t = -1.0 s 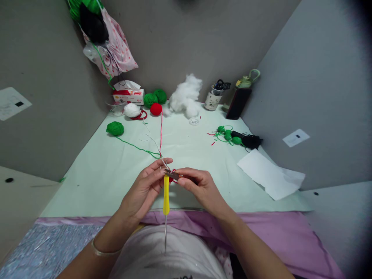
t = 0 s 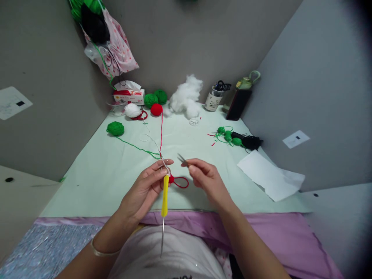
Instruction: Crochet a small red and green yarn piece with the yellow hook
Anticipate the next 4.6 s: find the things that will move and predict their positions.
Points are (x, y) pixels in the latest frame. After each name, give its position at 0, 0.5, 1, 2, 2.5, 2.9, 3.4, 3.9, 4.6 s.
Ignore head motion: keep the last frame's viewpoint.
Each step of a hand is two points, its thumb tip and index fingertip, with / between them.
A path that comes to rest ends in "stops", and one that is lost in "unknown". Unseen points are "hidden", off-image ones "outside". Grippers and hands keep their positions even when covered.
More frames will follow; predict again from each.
yellow crochet hook: (165, 196) (182, 192) (202, 177) (208, 184) (212, 186) (207, 176) (216, 177) (222, 177) (219, 178)
orange thread snips: (187, 163) (198, 165) stops
small red crochet piece: (171, 179) (176, 179) (182, 179) (188, 188) (190, 177) (190, 175) (190, 177) (187, 177) (189, 181)
left hand: (170, 169)/(171, 162) (174, 163)/(171, 159) (183, 170)/(184, 164) (152, 137)/(184, 139) (195, 176)/(190, 157) (192, 172)/(191, 163) (194, 175)/(194, 164) (190, 171)/(190, 162) (193, 176)/(191, 160)
right hand: (186, 165)/(181, 165) (177, 183)/(165, 172) (186, 172)/(179, 170) (189, 181)/(192, 180) (195, 177)/(195, 177) (192, 174)/(195, 172) (203, 171)/(198, 169) (210, 172)/(203, 171) (203, 176)/(198, 172)

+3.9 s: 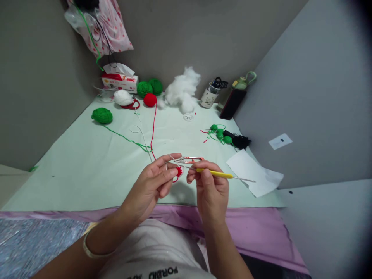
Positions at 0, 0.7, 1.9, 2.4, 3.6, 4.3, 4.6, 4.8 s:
yellow crochet hook: (214, 174) (211, 174) (220, 173) (190, 208) (213, 171) (198, 208) (217, 175) (212, 182)
left hand: (183, 166)/(183, 157) (185, 171)/(183, 154) (181, 170)/(181, 156) (184, 172)/(181, 154) (185, 172)/(186, 162) (183, 176)/(178, 157) (181, 168)/(180, 155) (185, 173)/(183, 156)
right hand: (203, 168)/(195, 166) (195, 171)/(190, 168) (207, 171)/(197, 173) (183, 185)/(173, 178) (202, 168)/(193, 170) (183, 187)/(174, 179) (202, 171)/(191, 173) (190, 175)/(182, 171)

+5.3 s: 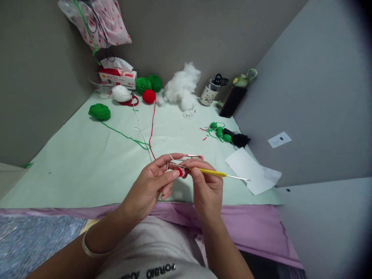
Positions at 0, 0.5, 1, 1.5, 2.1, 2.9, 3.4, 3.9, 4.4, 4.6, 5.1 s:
yellow crochet hook: (210, 172) (218, 171) (224, 186) (222, 176) (222, 177) (214, 177) (210, 176) (219, 169) (191, 206) (219, 175) (219, 172)
right hand: (192, 167)/(186, 166) (204, 168)/(194, 170) (201, 179)/(190, 177) (205, 172)/(195, 174) (203, 172)/(192, 171) (193, 172)/(186, 171) (193, 171)/(186, 173) (207, 167)/(196, 170) (182, 182)/(174, 175) (202, 170)/(191, 170) (200, 169)/(192, 169)

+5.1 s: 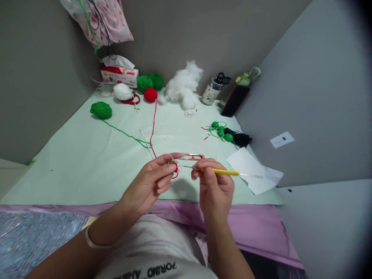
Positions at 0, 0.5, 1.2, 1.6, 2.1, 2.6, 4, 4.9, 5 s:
yellow crochet hook: (220, 171) (218, 169) (216, 192) (208, 192) (214, 170) (189, 201) (215, 170) (221, 180) (215, 192)
small red crochet piece: (176, 168) (180, 173) (178, 171) (182, 173) (182, 174) (178, 169) (177, 171) stops
left hand: (181, 166)/(184, 157) (183, 170)/(185, 159) (182, 167)/(184, 156) (185, 170)/(183, 154) (186, 171)/(187, 159) (183, 168)/(182, 155) (182, 168)/(184, 156) (184, 173)/(183, 161) (187, 175)/(181, 161)
right hand: (201, 168)/(193, 169) (207, 166)/(196, 169) (195, 179)/(185, 173) (186, 178)/(180, 170) (198, 165)/(190, 166) (182, 182)/(173, 174) (205, 166)/(197, 170) (200, 175)/(190, 172) (192, 182)/(182, 175)

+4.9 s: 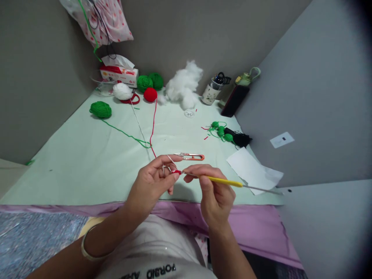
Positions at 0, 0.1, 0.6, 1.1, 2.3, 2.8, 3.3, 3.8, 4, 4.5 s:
yellow crochet hook: (221, 181) (215, 192) (216, 173) (219, 174) (195, 207) (196, 199) (216, 173) (223, 179) (210, 212) (221, 177)
left hand: (185, 173)/(183, 161) (188, 175)/(182, 161) (185, 170)/(188, 161) (186, 170)/(186, 161) (185, 171)/(186, 158) (184, 168)/(184, 154) (185, 170)/(188, 158) (183, 174)/(184, 160) (183, 173)/(181, 155) (183, 170)/(183, 152)
right hand: (201, 175)/(191, 172) (192, 182)/(183, 175) (204, 168)/(194, 168) (206, 169)/(197, 169) (186, 184)/(177, 177) (184, 179)/(177, 171) (199, 169)/(192, 169) (205, 174)/(194, 173) (184, 188)/(176, 178) (206, 173)/(196, 173)

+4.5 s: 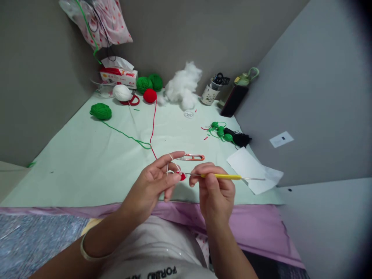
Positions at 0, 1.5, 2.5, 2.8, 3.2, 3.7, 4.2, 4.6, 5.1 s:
yellow crochet hook: (221, 177) (218, 171) (220, 173) (217, 193) (221, 178) (240, 194) (222, 182) (215, 175) (223, 179)
small red crochet piece: (181, 176) (176, 180) (181, 175) (179, 173) (180, 174) (197, 192) (187, 179) (184, 178) (181, 173)
left hand: (183, 171)/(183, 153) (181, 178)/(186, 164) (180, 170)/(183, 161) (181, 174)/(183, 162) (181, 169)/(183, 157) (198, 189)/(200, 169) (188, 175)/(188, 159) (185, 174)/(185, 162) (183, 169)/(182, 158)
right hand: (206, 173)/(196, 173) (206, 170)/(200, 174) (202, 170)/(196, 173) (192, 183)/(183, 179) (203, 171)/(195, 173) (216, 188)/(209, 187) (199, 175)/(193, 175) (195, 171)/(191, 171) (205, 172)/(196, 172)

